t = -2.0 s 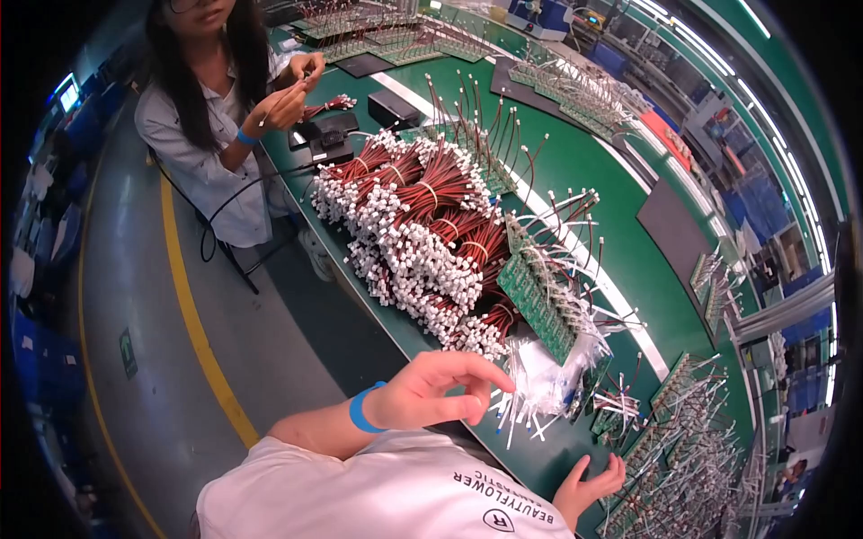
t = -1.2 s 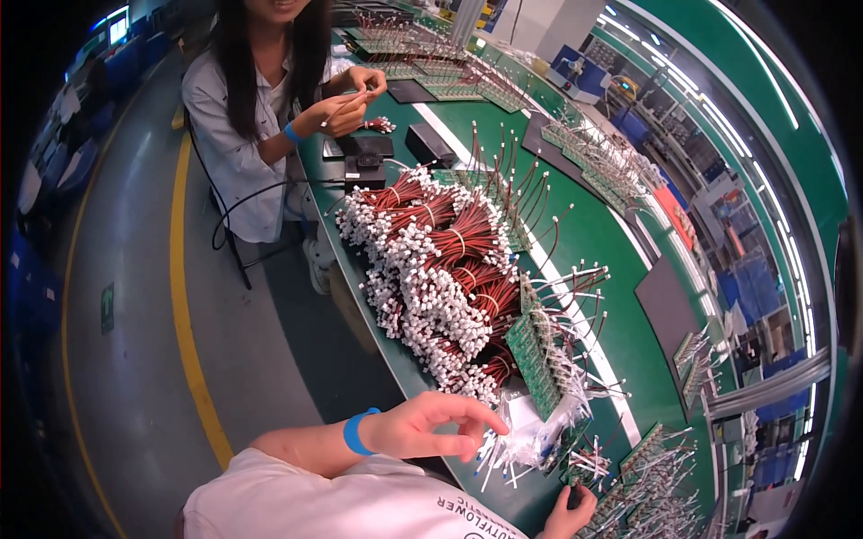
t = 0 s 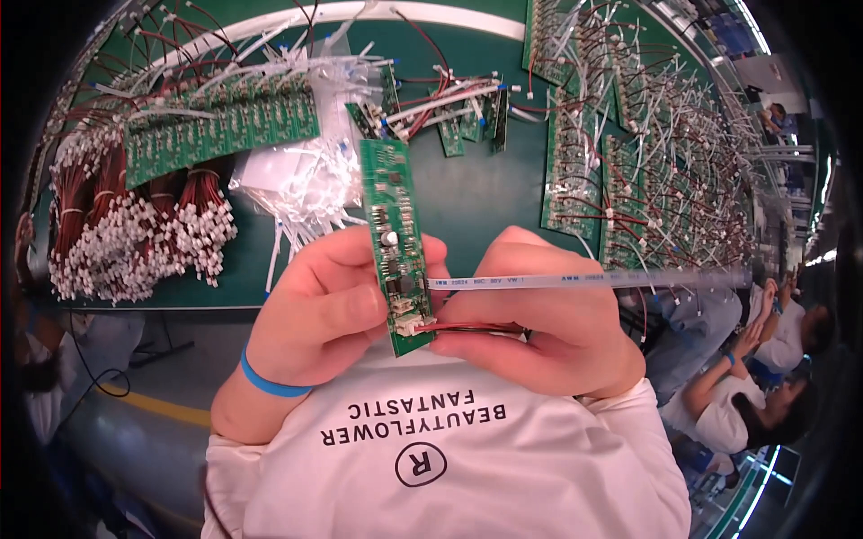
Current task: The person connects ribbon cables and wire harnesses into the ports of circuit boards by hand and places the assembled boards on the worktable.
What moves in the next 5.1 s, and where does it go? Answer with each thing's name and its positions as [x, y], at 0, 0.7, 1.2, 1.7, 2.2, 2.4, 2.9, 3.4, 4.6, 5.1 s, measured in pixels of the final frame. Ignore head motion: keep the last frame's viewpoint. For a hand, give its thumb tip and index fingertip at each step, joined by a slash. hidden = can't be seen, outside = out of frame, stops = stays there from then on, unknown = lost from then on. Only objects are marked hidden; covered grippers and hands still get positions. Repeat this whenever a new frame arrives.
green circuit board with short red-black wire: [395, 245] [452, 310] [426, 389] [446, 330] [449, 322] [448, 326] [444, 323] [424, 308] [440, 319] [425, 381]
white ribbon cable with blue tips: [587, 280] [574, 364] [579, 368] [582, 372] [597, 376] [603, 378] [601, 384] [578, 342] [611, 354] [600, 387]
left hand: [361, 307]/[425, 245] [443, 395]/[473, 308] [479, 437]/[464, 332] [481, 403]/[486, 342] [483, 392]/[488, 346] [484, 391]/[486, 352] [481, 392]/[487, 346] [433, 379]/[454, 290] [443, 394]/[470, 302] [449, 419]/[481, 346]
right hand: [453, 353]/[444, 320] [505, 385]/[506, 353] [521, 371]/[529, 362] [517, 351]/[523, 346] [527, 352]/[538, 352] [520, 353]/[526, 348] [518, 355]/[526, 348] [556, 348]/[566, 333] [558, 396]/[567, 370] [510, 364]/[521, 362]

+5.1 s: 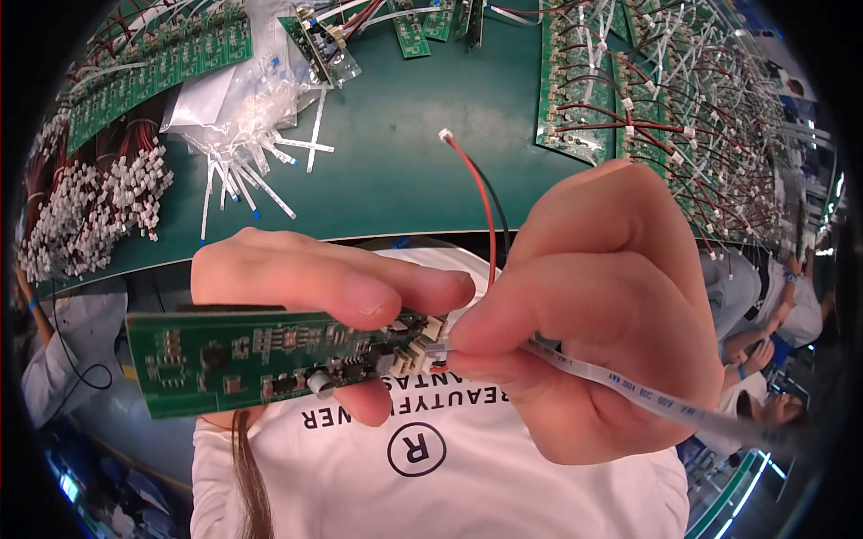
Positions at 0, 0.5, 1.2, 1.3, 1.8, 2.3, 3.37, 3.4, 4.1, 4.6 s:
green circuit board with short red-black wire: [280, 358] [271, 363] [291, 293] [295, 278] [328, 246] [361, 192] [443, 157] [443, 158] [447, 148] [438, 139]
white ribbon cable with blue tips: [627, 388] [603, 400] [597, 324] [585, 276] [455, 185] [453, 190] [484, 197] [481, 196] [503, 191] [401, 167]
green circuit board with red-black wire: [476, 20] [476, 20] [476, 20] [476, 20] [476, 20] [476, 20] [554, 125] [552, 129] [650, 150] [556, 165]
white ribbon cable with blue tips: hidden hidden hidden hidden hidden hidden [562, 51] [558, 61] [656, 94] [562, 102]
left hand: [355, 418]/[361, 295] [360, 401]/[367, 279] [369, 366]/[362, 254] [378, 381]/[357, 240] [377, 313]/[371, 259] [363, 218]/[378, 175] [422, 159]/[429, 127] [418, 157]/[424, 125] [406, 192]/[467, 133] [448, 188]/[436, 135]
right hand: [464, 331]/[461, 333] [456, 299]/[435, 310] [439, 278]/[418, 278] [441, 280]/[421, 273] [426, 259]/[415, 249] [478, 63]/[496, 57] [561, 192]/[599, 184] [560, 195]/[599, 186] [632, 218]/[667, 205] [555, 221]/[590, 208]

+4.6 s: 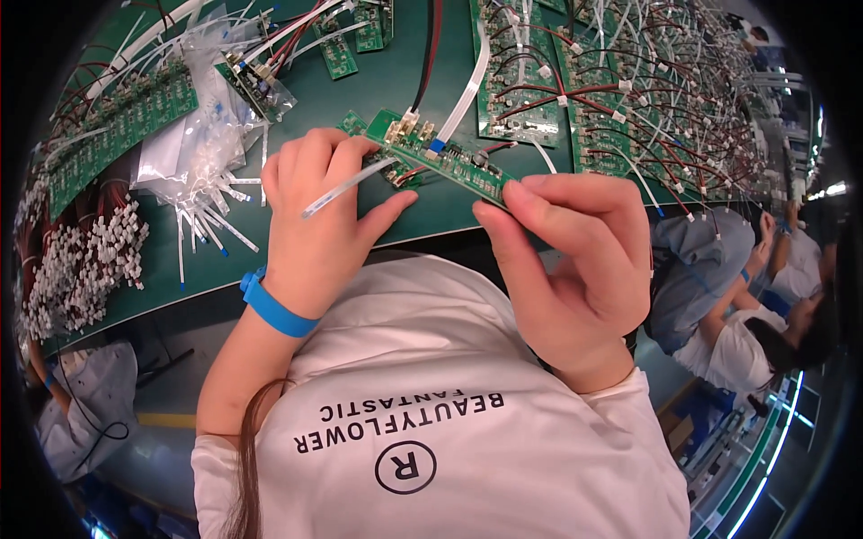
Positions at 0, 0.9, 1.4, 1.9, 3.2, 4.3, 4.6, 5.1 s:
white ribbon cable with blue tips: [348, 185] [341, 196] [333, 208] stops
green circuit board with red-black wire: [440, 156] [313, 260] [352, 313] [357, 299] [306, 323] [301, 296] [302, 295] [318, 303]
white ribbon cable with blue tips: [471, 88] [347, 141] [412, 239] [418, 282] [439, 306] [410, 283] [403, 279] [458, 325]
left hand: [397, 198]/[373, 148] [303, 292]/[320, 176] [359, 325]/[346, 223] [352, 316]/[349, 236] [289, 340]/[331, 231] [300, 327]/[332, 236] [304, 317]/[329, 221] [332, 352]/[343, 228]
right hand: [491, 212]/[518, 191] [389, 320]/[401, 288] [377, 318]/[379, 289] [383, 298]/[377, 279] [404, 320]/[389, 286] [391, 270]/[350, 275] [382, 259]/[352, 188] [428, 335]/[385, 319]

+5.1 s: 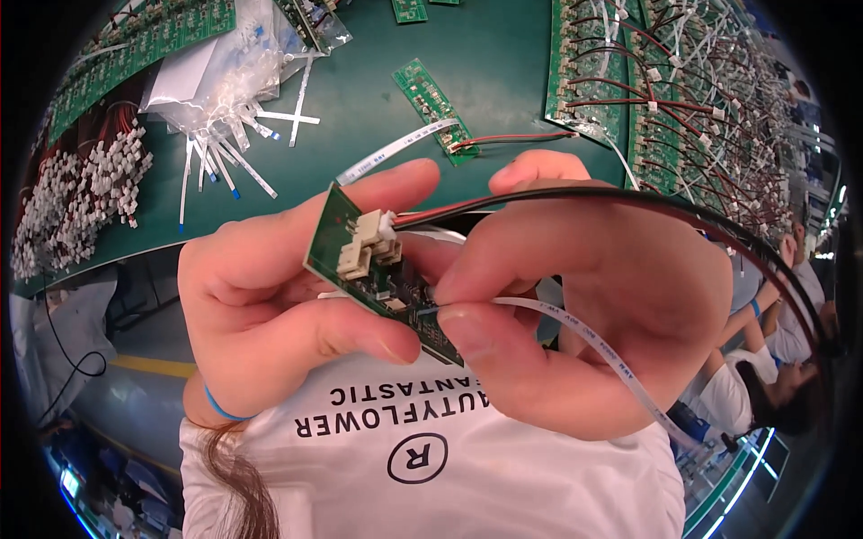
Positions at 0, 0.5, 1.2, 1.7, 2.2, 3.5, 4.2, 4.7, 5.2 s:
green circuit board with short red-black wire: [434, 109] [434, 109] [434, 109] [434, 109] [434, 109] [434, 109] [385, 116] [439, 118] [465, 208]
white ribbon cable with blue tips: [395, 146] [395, 146] [395, 146] [395, 146] [395, 146] [395, 146] [491, 121] [545, 123] hidden
green circuit board with red-black wire: [382, 274] [380, 283] [370, 279] [379, 261] [418, 266] [380, 47] [403, 72] [461, 75] [516, 9]
white ribbon cable with blue tips: [587, 333] [572, 344] [555, 366] [567, 329] [516, 217] [358, 71] stops
green circuit board with red-black wire: outside outside outside outside outside outside hidden hidden [645, 450]
left hand: [417, 352]/[401, 183] [420, 377]/[393, 236] [388, 348]/[391, 203] [394, 307]/[390, 198] [401, 321]/[429, 193] [256, 73]/outside [415, 188]/[430, 104] [444, 189]/[473, 106] [245, 318]/[139, 258]
right hand: [498, 330]/[470, 308] [486, 306]/[461, 320] [452, 296]/[417, 307] [436, 282]/[429, 282] [436, 312]/[436, 234] outside unknown

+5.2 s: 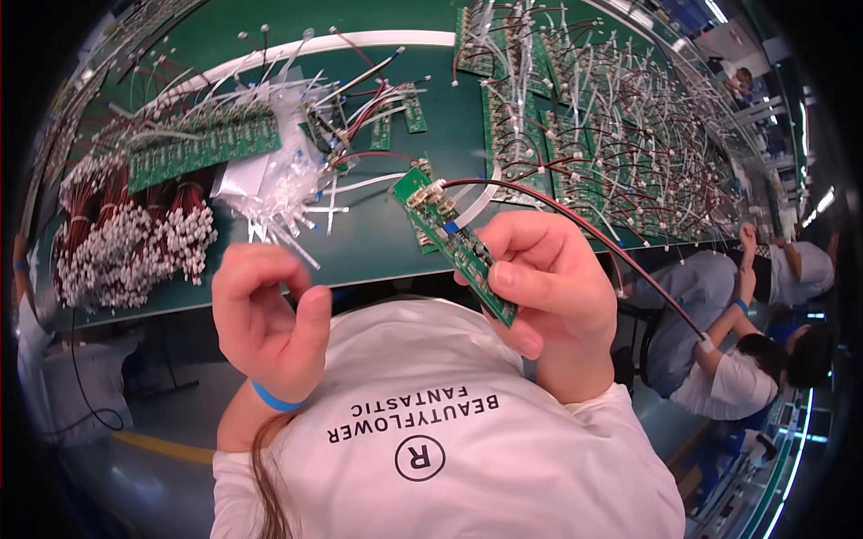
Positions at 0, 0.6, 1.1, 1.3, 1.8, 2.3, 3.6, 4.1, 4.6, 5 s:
green circuit board with red-black wire: [454, 245] [407, 309] [428, 290] [435, 288] [435, 287] [429, 282] [396, 287] [401, 289] [399, 275] [397, 268]
white ribbon cable with blue tips: [477, 205] [454, 264] [466, 248] [477, 249] [469, 260] [464, 253] [531, 299] [513, 297] [496, 287] [489, 291]
left hand: [337, 291]/[293, 255] [407, 342]/[413, 271] [429, 335]/[432, 284] [434, 328]/[439, 279] [437, 329]/[437, 274] [443, 322]/[434, 279] [397, 290]/[396, 240] [422, 310]/[389, 256] [425, 306]/[400, 262] [423, 325]/[401, 275]
right hand: [498, 264]/[471, 265] [452, 314]/[465, 289] [447, 328]/[440, 301] [448, 318]/[447, 296] [451, 317]/[454, 295] [452, 320]/[453, 282] [472, 316]/[461, 290] [438, 315]/[443, 285] [431, 296]/[440, 271] [426, 293]/[429, 273]

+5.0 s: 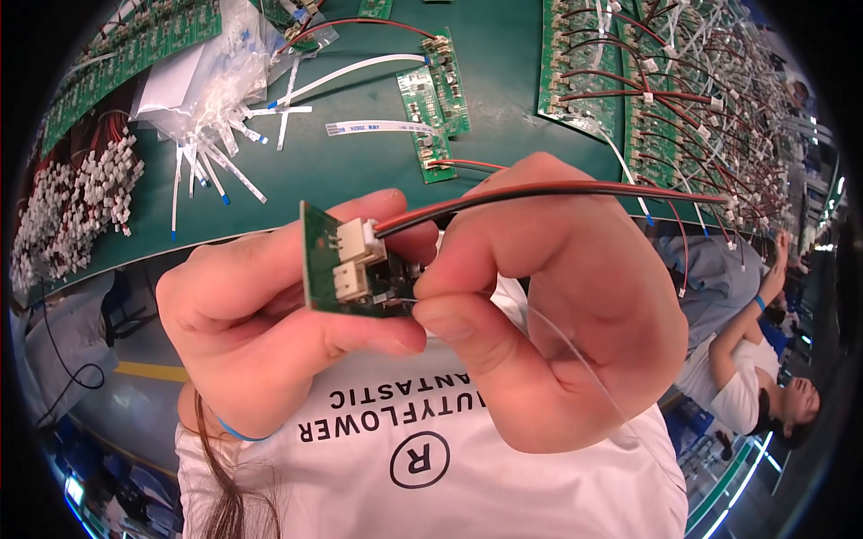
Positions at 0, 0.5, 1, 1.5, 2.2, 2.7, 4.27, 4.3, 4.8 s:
green circuit board with red-black wire: [359, 267] [353, 258] [352, 259] [336, 266] [347, 263] [519, 88] [477, 85] stops
white ribbon cable with blue tips: [560, 334] [531, 294] [513, 297] [385, 278] [569, 256] [616, 26] hidden hidden outside
left hand: [412, 368]/[378, 249] [410, 374]/[381, 240] [395, 318]/[368, 276] [398, 335]/[351, 263] [362, 340]/[361, 199] [226, 30]/outside unknown
right hand: [425, 299]/[438, 277] [416, 292]/[434, 265] [406, 286]/[428, 264] [421, 319]/[412, 268] [401, 355]/[383, 209] [521, 121]/[539, 71] outside outside unknown

